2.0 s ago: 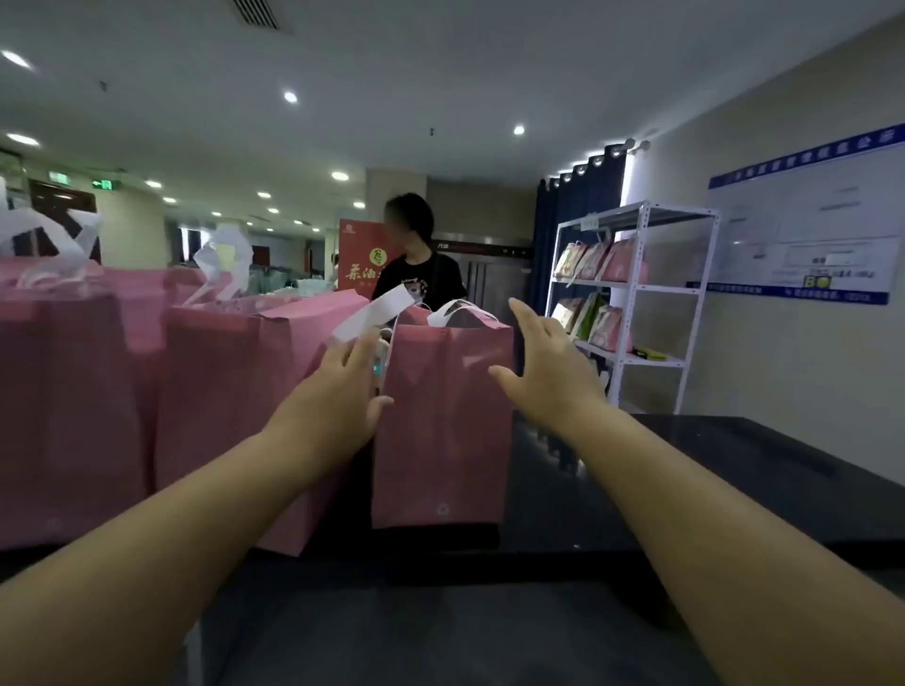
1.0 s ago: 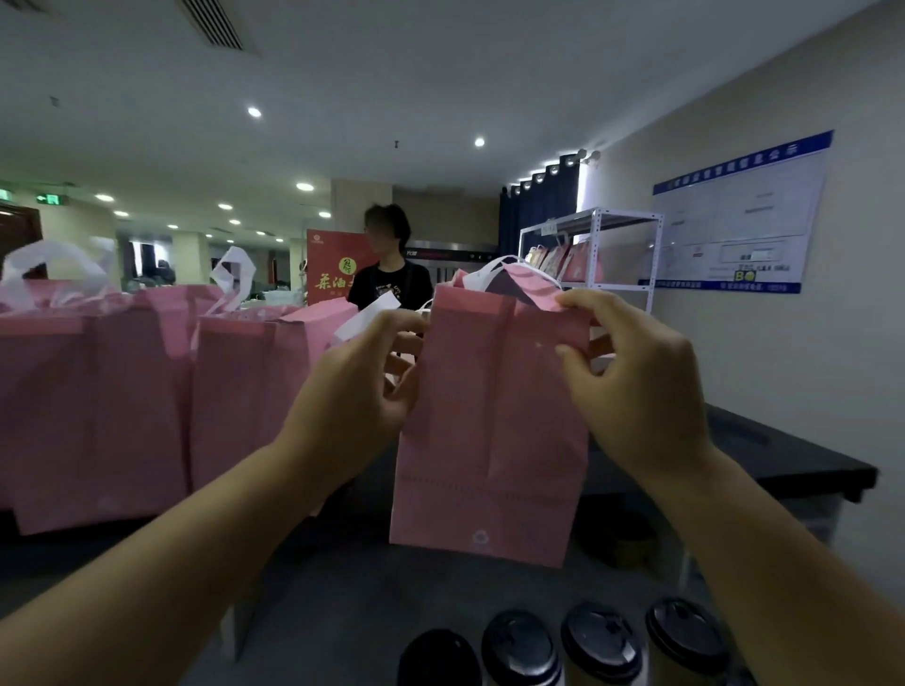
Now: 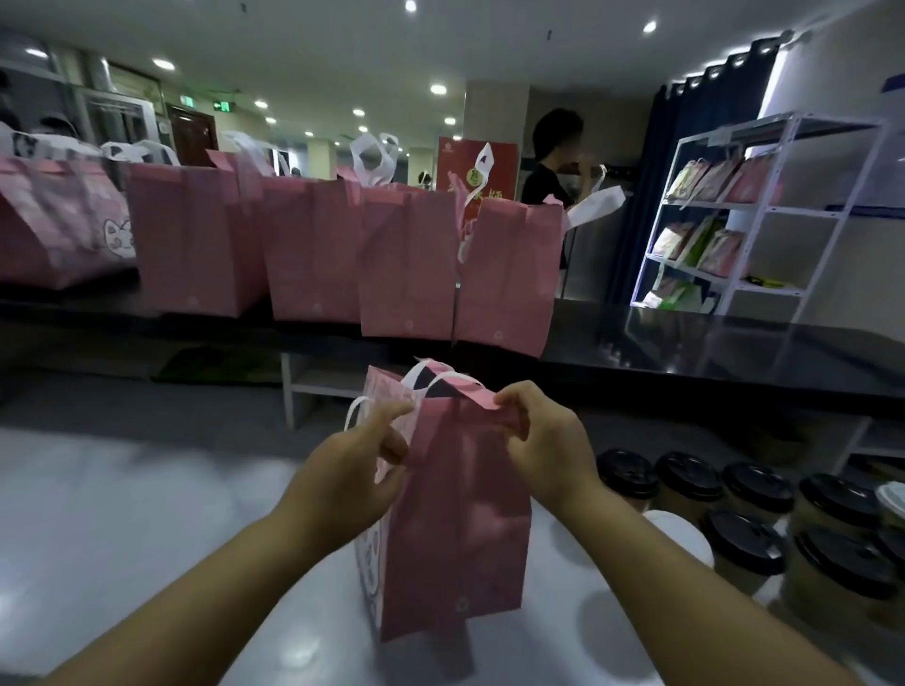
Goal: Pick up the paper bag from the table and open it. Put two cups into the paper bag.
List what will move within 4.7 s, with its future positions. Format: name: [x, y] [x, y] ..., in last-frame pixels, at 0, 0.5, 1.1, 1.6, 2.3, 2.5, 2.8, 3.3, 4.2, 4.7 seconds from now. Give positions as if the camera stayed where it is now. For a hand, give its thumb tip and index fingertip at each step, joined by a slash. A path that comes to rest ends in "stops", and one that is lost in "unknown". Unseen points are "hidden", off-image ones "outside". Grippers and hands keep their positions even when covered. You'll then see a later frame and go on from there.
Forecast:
pink cat-print bag with white handles: [445, 506] [437, 502] [442, 496] [455, 491] [458, 473] [458, 473] [458, 473] [471, 491] [450, 496] [431, 473]
paper cup with white lid: [679, 542] [679, 542] [679, 542] [679, 542] [680, 558] [680, 556] [723, 480] [625, 337] [455, 408] [437, 426]
left hand: [411, 466]/[416, 403] [400, 450]/[404, 429] [383, 454]/[381, 395] [429, 434]/[423, 401] [644, 553]/[631, 532] [637, 561]/[627, 538] [665, 515]/[639, 502] [460, 403]/[461, 392] [380, 405]/[391, 401] [376, 466]/[402, 360]
right hand: [506, 424]/[496, 400] [431, 444]/[445, 409] [531, 461]/[524, 440] [566, 448]/[573, 434] [658, 568]/[651, 504] [650, 565]/[642, 511] [686, 475]/[669, 422] [620, 321]/[604, 286] [462, 457]/[439, 389] [441, 464]/[415, 410]

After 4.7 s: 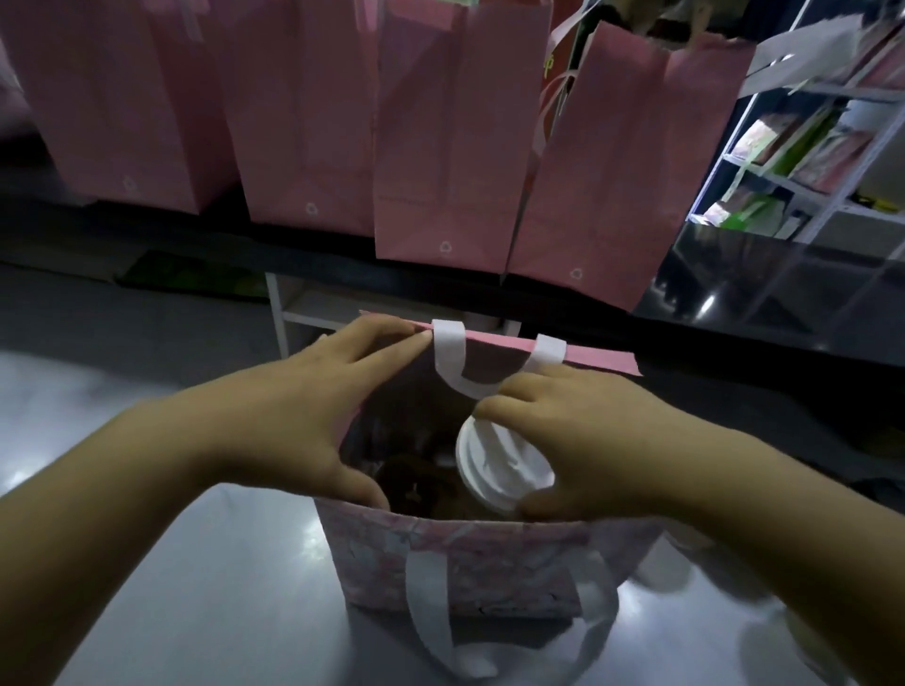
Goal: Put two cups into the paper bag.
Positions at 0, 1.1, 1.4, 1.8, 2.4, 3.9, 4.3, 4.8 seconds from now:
pink cat-print bag with white handles: [481, 516] [476, 492] [478, 496] [487, 501] [585, 522] [499, 504] [484, 493] [485, 507]
paper cup with white lid: [502, 463] [441, 495] [448, 506] [445, 476] stops
paper cup with black lid: [793, 534] [793, 534] [793, 534] [793, 534] [793, 534] [643, 337] [559, 389] [555, 481]
left hand: [394, 522]/[444, 330] [404, 512]/[425, 308] [416, 501]/[423, 297] [422, 440]/[449, 322] [772, 485]/[745, 412] [447, 400]/[461, 371] [428, 400]/[432, 376] [437, 483]/[472, 346]
right hand: [497, 506]/[457, 408] [467, 491]/[397, 467] [453, 492]/[393, 476] [493, 409]/[456, 390] [774, 485]/[754, 432] [668, 285]/[599, 204] [539, 417]/[505, 321] [568, 505]/[492, 446]

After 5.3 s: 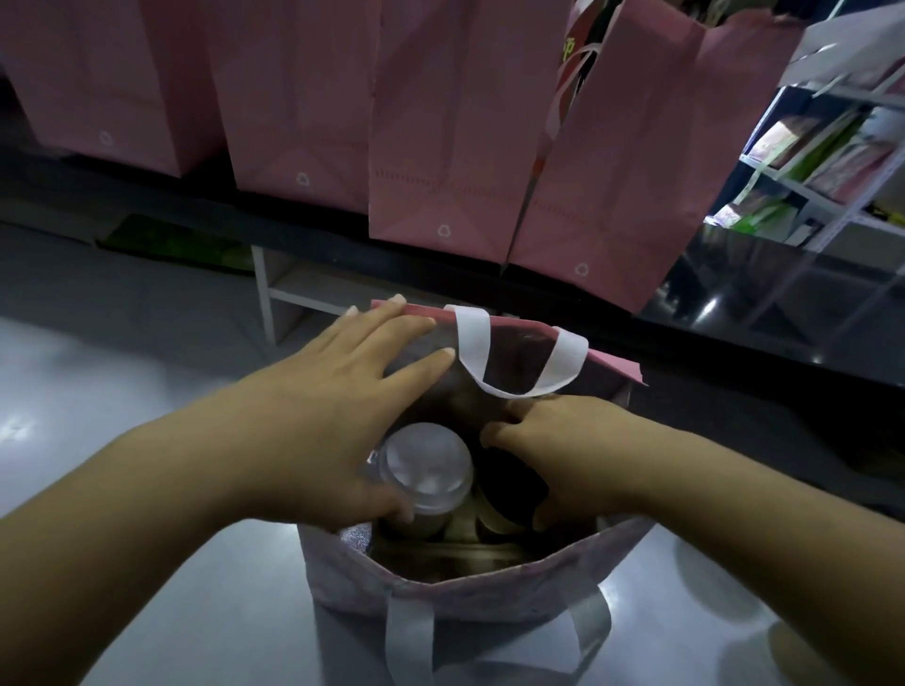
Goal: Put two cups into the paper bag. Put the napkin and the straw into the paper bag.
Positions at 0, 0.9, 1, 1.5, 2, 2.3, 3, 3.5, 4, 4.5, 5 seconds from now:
pink cat-print bag with white handles: [474, 509] [471, 504] [468, 505] [442, 456] stops
paper cup with black lid: [509, 491] [507, 510] [518, 510] hidden hidden hidden hidden hidden hidden hidden hidden
left hand: [423, 508]/[463, 331] [421, 423]/[455, 305] [425, 418]/[457, 302] [509, 428]/[517, 367] outside outside outside outside outside outside outside
right hand: [520, 508]/[474, 437] [520, 521]/[456, 461] [514, 509]/[461, 455] [662, 477]/[636, 419] outside outside outside outside outside outside outside

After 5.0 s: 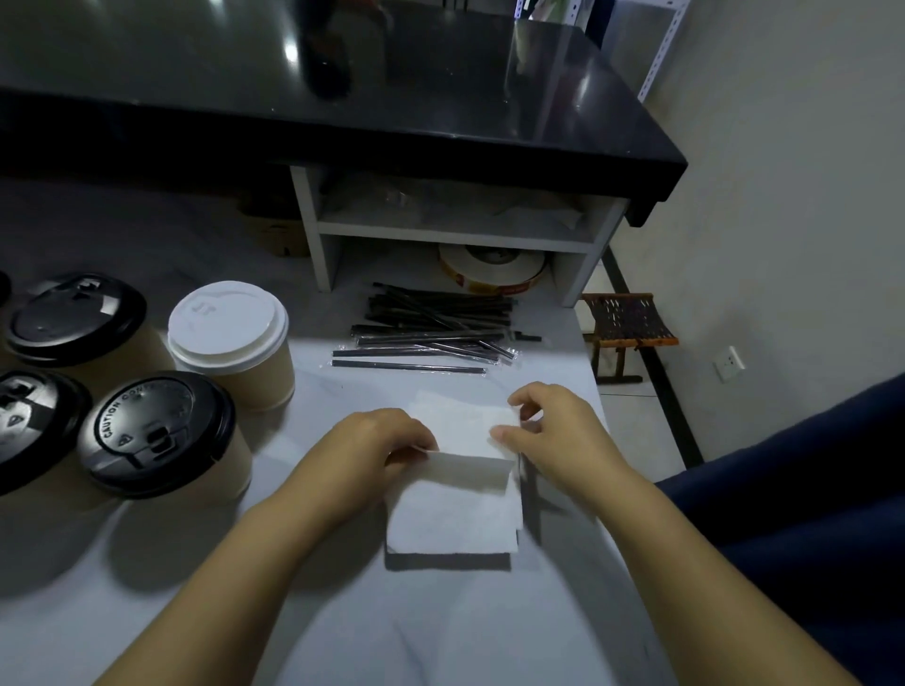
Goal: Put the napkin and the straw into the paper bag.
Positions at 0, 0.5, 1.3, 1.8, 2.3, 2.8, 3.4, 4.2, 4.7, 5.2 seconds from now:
white paper napkin: [452, 495] [462, 484] [438, 450] [435, 447] [413, 396] outside hidden hidden hidden hidden
wrapped black straws: [407, 364] [407, 364] [411, 362] [405, 348] [426, 273] [85, 185] outside outside hidden hidden
left hand: [414, 453]/[435, 448] [433, 448]/[437, 443] [408, 408]/[415, 380] [401, 406]/[406, 391] [382, 368]/[392, 359] outside unknown
right hand: [493, 425]/[506, 406] [510, 413]/[524, 419] [472, 360]/[481, 349] [475, 362]/[472, 360] [511, 291]/[495, 292] [264, 223]/[248, 221] outside unknown

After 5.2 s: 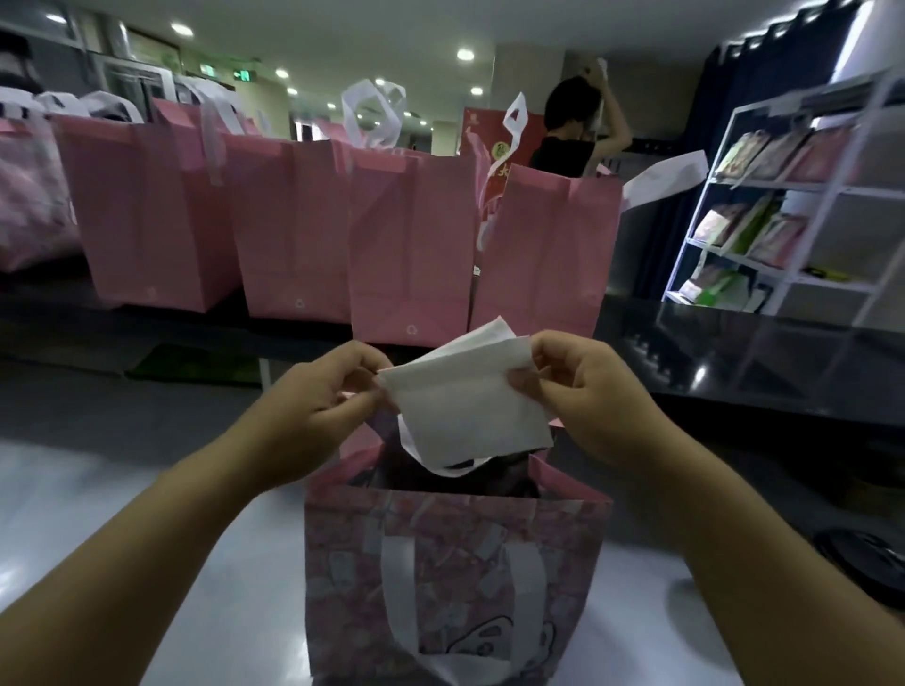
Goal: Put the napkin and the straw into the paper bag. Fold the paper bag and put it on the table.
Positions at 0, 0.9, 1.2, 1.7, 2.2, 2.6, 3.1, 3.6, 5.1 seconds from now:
pink cat-print bag with white handles: [450, 566] [433, 549] [437, 547] [441, 549] [442, 549] [435, 553] [429, 545] [432, 556] [430, 571]
white paper napkin: [467, 396] [446, 492] hidden hidden hidden hidden hidden hidden hidden
left hand: [394, 390]/[403, 382] [381, 447]/[386, 438] [377, 440]/[379, 416] [390, 504]/[387, 437] [388, 478]/[402, 447] [384, 477]/[407, 428] [370, 467]/[418, 391] [367, 474]/[394, 448] [372, 472]/[389, 468]
right hand: [504, 371]/[498, 372] [445, 453]/[448, 432] [467, 428]/[469, 423] [519, 514]/[516, 470] [525, 491]/[509, 471] [532, 466]/[497, 423] [528, 480]/[481, 397] [533, 481]/[508, 464] [532, 485]/[517, 479]

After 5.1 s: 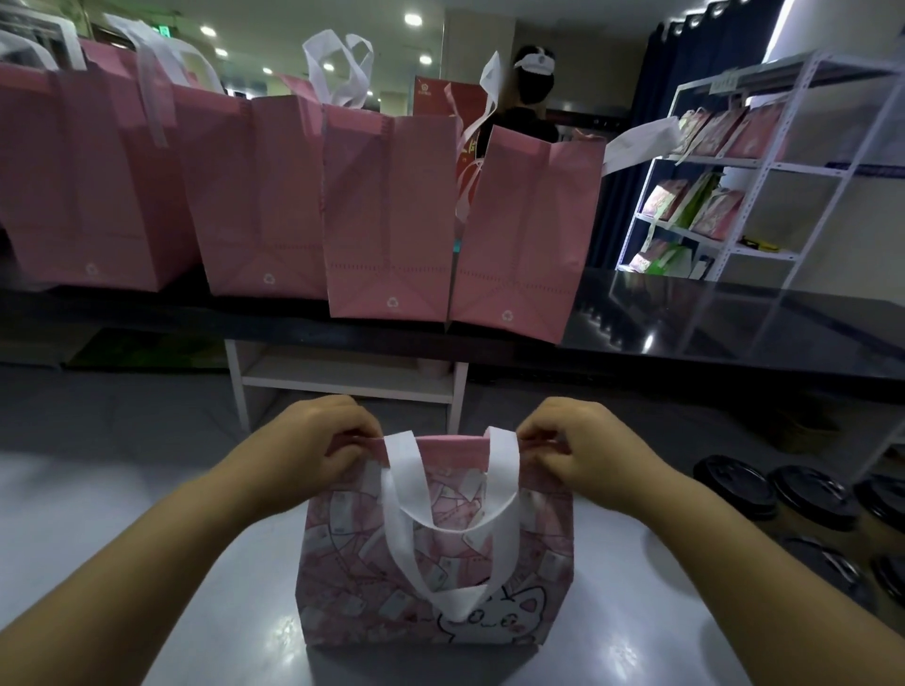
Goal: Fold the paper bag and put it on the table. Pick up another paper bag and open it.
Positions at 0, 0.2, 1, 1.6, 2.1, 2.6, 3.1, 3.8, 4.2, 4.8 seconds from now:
pink cat-print bag with white handles: [437, 537] [436, 538] [631, 408] outside [835, 297] [769, 277] [787, 234] stops
pink paper bag with white handles: [527, 232] [527, 232] [527, 232] [527, 232] [527, 232] [527, 232] [527, 232] [527, 232] [537, 250] [664, 322]
left hand: [369, 447]/[386, 441] [358, 446]/[368, 439] [468, 284]/[501, 239] [852, 265]/[845, 261] [788, 336]/[763, 285] [723, 296]/[721, 275] [732, 307]/[725, 290] [527, 185]/[520, 131] [525, 169]/[522, 118] [694, 209]/[759, 91]
right hand: [529, 447]/[514, 443] [537, 453]/[533, 449] [772, 296]/[773, 275] outside [879, 249]/[886, 232] [820, 292]/[815, 255] [818, 246]/[832, 225] [581, 164]/[599, 104] [623, 170]/[621, 135] [849, 186]/[874, 114]

